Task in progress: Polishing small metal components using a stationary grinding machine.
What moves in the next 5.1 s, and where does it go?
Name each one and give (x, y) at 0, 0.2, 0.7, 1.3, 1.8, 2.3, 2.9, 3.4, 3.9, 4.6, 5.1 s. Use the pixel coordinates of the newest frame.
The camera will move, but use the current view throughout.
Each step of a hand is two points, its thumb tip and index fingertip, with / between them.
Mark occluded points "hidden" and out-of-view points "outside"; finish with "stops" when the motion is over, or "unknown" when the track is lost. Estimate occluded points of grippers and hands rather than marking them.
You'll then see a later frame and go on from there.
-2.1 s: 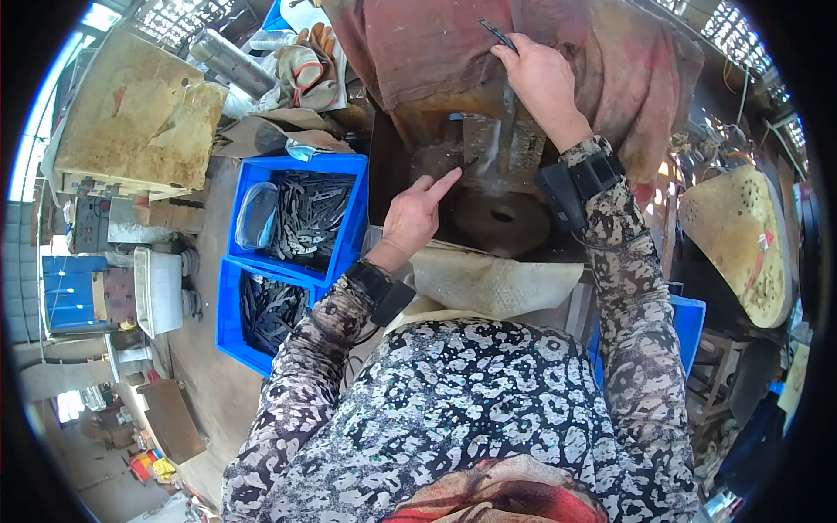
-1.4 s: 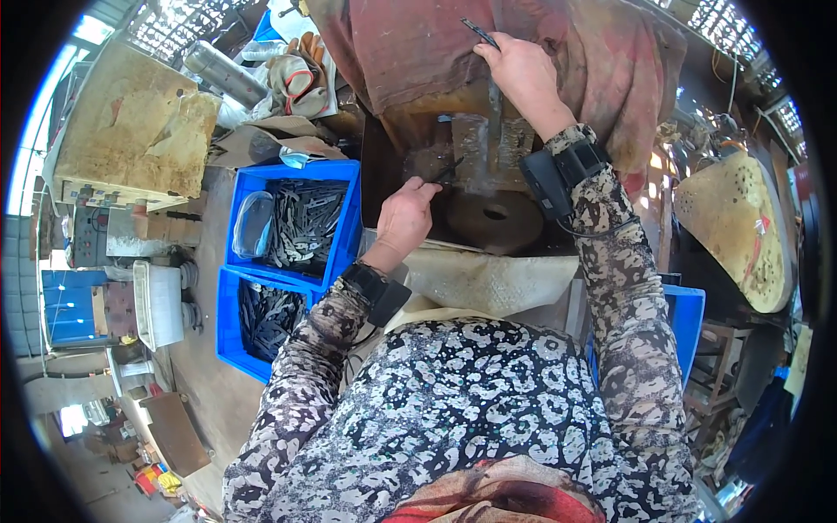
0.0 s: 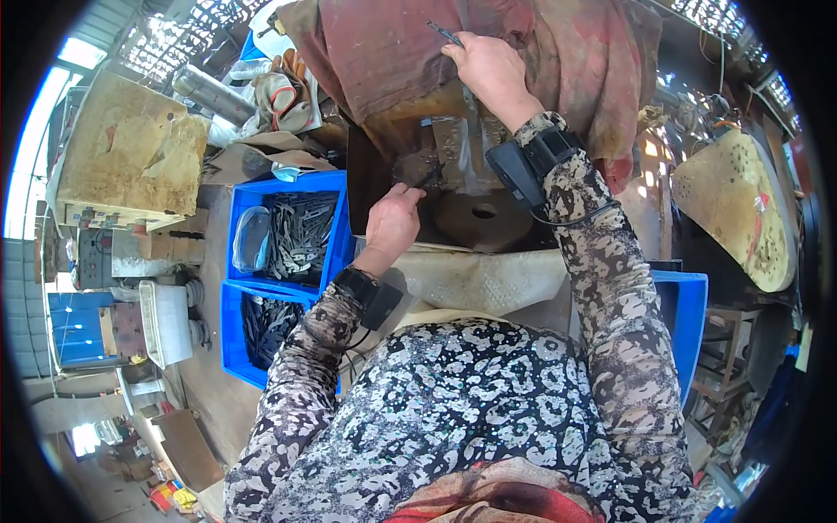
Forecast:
bunch of dark metal strips: (447, 35) (447, 35) (445, 35) (444, 35) (461, 36) (468, 35) (467, 34) (469, 32) (471, 29) (475, 27) (493, 49)
dark flat metal strip: (426, 179) (428, 179) (427, 179) (427, 180) (442, 180) (446, 183) (444, 184) (443, 185) (445, 185) (447, 187) (422, 160)
hinged metal clamp with lever handle: (472, 115) (473, 115) (472, 116) (470, 116) (480, 109) (485, 103) (483, 104) (489, 98) (490, 96) (493, 94) (497, 107)
left hand: (412, 203)/(422, 197) (413, 202)/(423, 196) (412, 202)/(421, 197) (414, 201)/(423, 196) (423, 207)/(433, 200) (427, 212)/(436, 204) (428, 212)/(436, 206) (429, 211)/(437, 205) (432, 210)/(438, 207) (434, 209)/(440, 207) (415, 183)/(427, 172)
right hand: (446, 48)/(459, 43) (447, 48)/(459, 45) (447, 49)/(460, 48) (446, 48)/(460, 49) (459, 49)/(474, 46) (461, 49)/(477, 45) (459, 47)/(478, 46) (466, 47)/(482, 45) (469, 43)/(484, 42) (472, 41)/(486, 39) (483, 66)/(505, 64)

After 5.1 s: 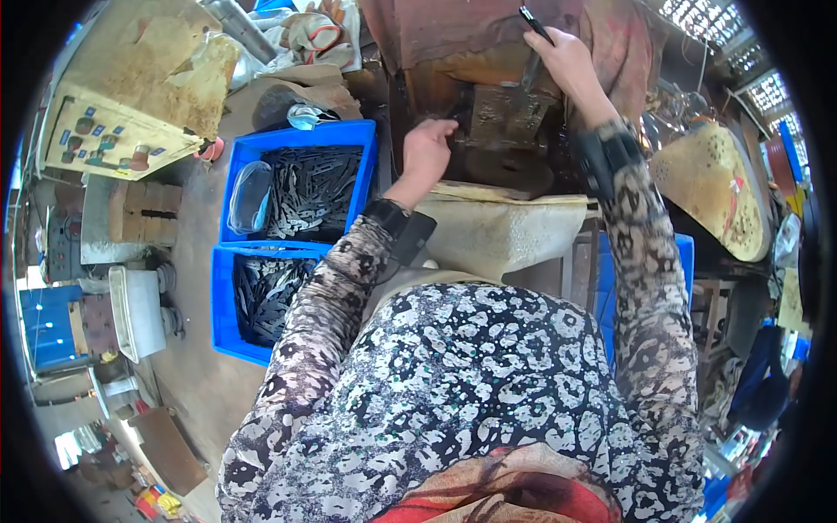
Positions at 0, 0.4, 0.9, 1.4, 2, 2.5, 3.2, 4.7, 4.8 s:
bunch of dark metal strips: (538, 26) (553, 201) (528, 267) (572, 179) (552, 170) (515, 257) (501, 269) (590, 48) (594, 78)
dark flat metal strip: (454, 115) (461, 129) (468, 144) (490, 131) (475, 119) (477, 147) (476, 152) hidden hidden
hinged metal clamp with lever handle: (528, 76) (527, 174) (513, 221) (502, 227) (502, 227) (497, 220) (492, 220) (547, 104) (551, 113)
left hand: (444, 137)/(457, 127) (458, 134)/(467, 121) (457, 154)/(453, 155) (462, 149)/(457, 151) (455, 138)/(469, 112) (448, 146)/(465, 142) (439, 149)/(459, 148) (327, 216)/(329, 213) (329, 213)/(330, 211)
right hand: (530, 37)/(543, 40) (540, 203)/(543, 193) (512, 275)/(513, 265) (558, 177)/(547, 179) (544, 165)/(539, 164) (496, 268)/(493, 251) (488, 277)/(490, 257) (570, 56)/(577, 65) (578, 84)/(583, 96)

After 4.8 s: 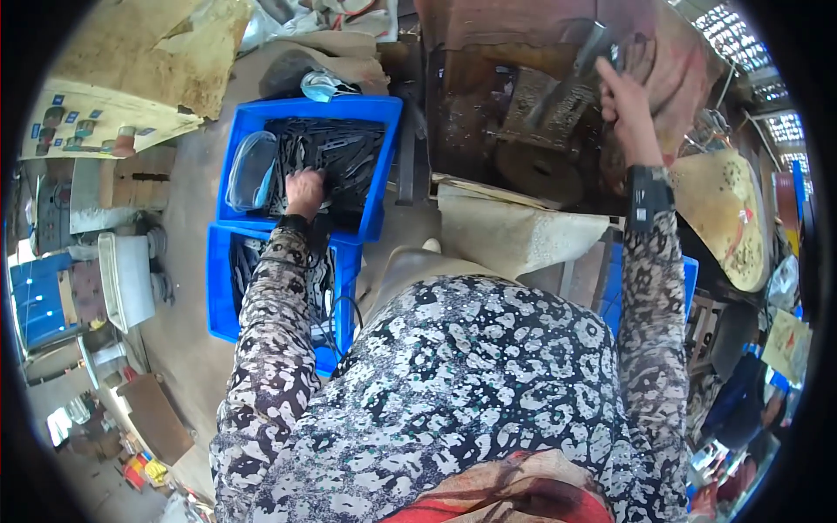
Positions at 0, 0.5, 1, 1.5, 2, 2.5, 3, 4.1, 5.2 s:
bunch of dark metal strips: (615, 60) (586, 150) (565, 157) (533, 203) (553, 189) (542, 178) (536, 172) (537, 163) (527, 163)
dark flat metal strip: hidden hidden (490, 110) hidden hidden hidden (516, 158) (509, 151) (506, 148)
left hand: (318, 182)/(320, 180) (311, 157)/(308, 160) (467, 135)/(481, 131) (526, 209)/(542, 206) (546, 181)/(555, 183) (533, 179)/(545, 172) (519, 172)/(526, 170) (514, 162)/(518, 165) (512, 162)/(520, 161)
right hand: (597, 63)/(602, 77) (581, 160)/(577, 148) (555, 176)/(548, 164) (531, 219)/(522, 204) (559, 216)/(549, 217) (545, 201)/(539, 207) (532, 196)/(531, 195) (545, 182)/(534, 182) (541, 173)/(528, 173)

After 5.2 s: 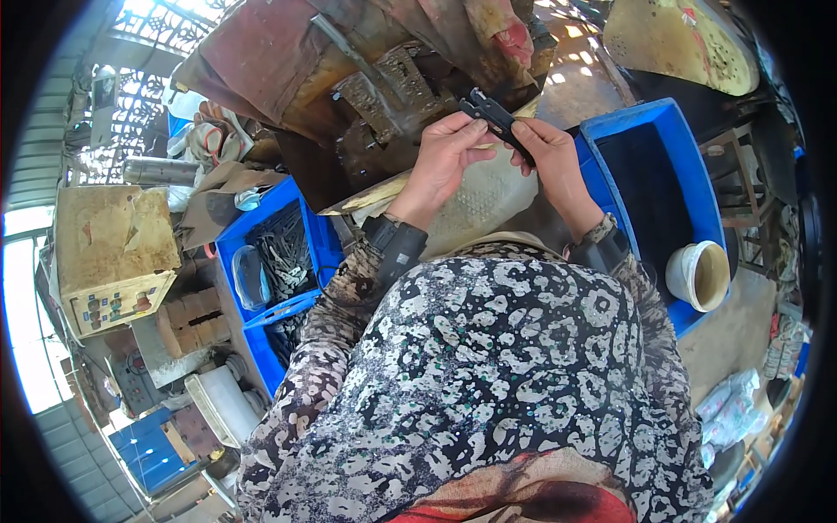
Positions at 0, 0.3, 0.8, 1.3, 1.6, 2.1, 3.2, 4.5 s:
bunch of dark metal strips: (498, 119) (494, 116) (491, 92) (481, 61) (486, 65) (490, 75) (454, 80) (448, 86)
dark flat metal strip: (469, 110) (459, 105) (441, 99) (329, 23) outside outside hidden outside
hinged metal clamp with lever handle: (357, 60) (357, 60) (357, 60) (357, 60) (389, 44) (392, 49) hidden hidden
left hand: (479, 123)/(489, 119) (483, 125)/(492, 121) (428, 134)/(425, 94) (344, 56)/(345, 41) outside outside (317, 4)/(314, 4) (307, 15)/(304, 11)
right hand: (515, 127)/(503, 128) (511, 138)/(504, 128) (508, 109)/(503, 111) (496, 76)/(499, 67) (502, 82)/(506, 74) (505, 95)/(509, 87) (468, 107)/(479, 101) (466, 110)/(473, 102)

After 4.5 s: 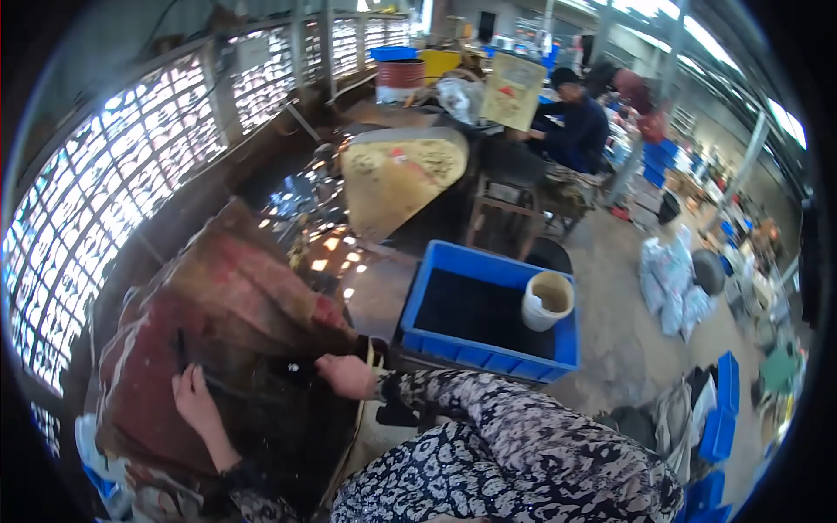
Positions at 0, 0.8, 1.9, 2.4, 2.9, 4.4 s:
hinged metal clamp with lever handle: hidden (215, 407) (216, 393) stops

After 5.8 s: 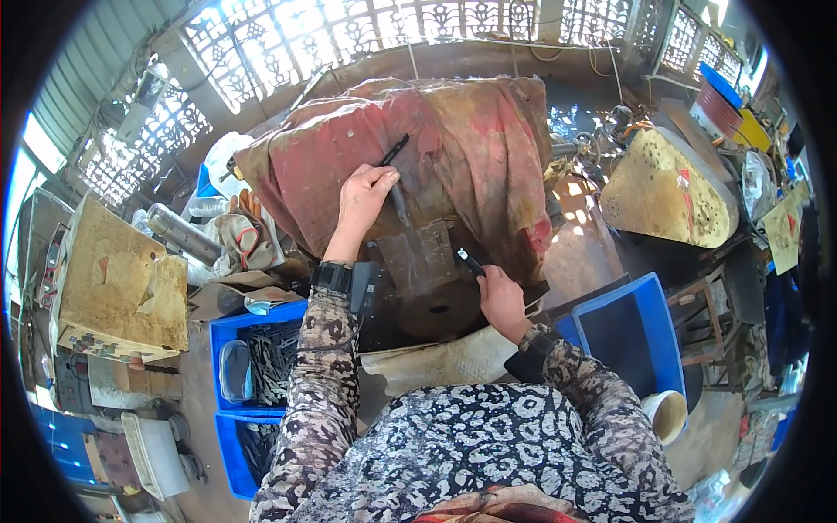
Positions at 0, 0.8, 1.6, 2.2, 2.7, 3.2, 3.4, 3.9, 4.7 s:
bunch of dark metal strips: hidden hidden (471, 261) (486, 252) (501, 239) (501, 240) (500, 240) stops
dark flat metal strip: (394, 152) (393, 152) (392, 152) (386, 148) (389, 174) (456, 332) (468, 360) (382, 275) (394, 263)
hinged metal clamp with lever handle: (403, 214) (401, 215) (400, 215) (401, 208) (406, 227) (437, 321) (443, 340) (448, 350) (448, 350)
left hand: (393, 177)/(391, 171) (393, 177)/(391, 171) (392, 177)/(390, 173) (395, 170)/(387, 167) (405, 209)/(394, 196) (450, 370)/(446, 356) (455, 390)/(456, 379) (379, 317)/(383, 298) (384, 295)/(383, 301)

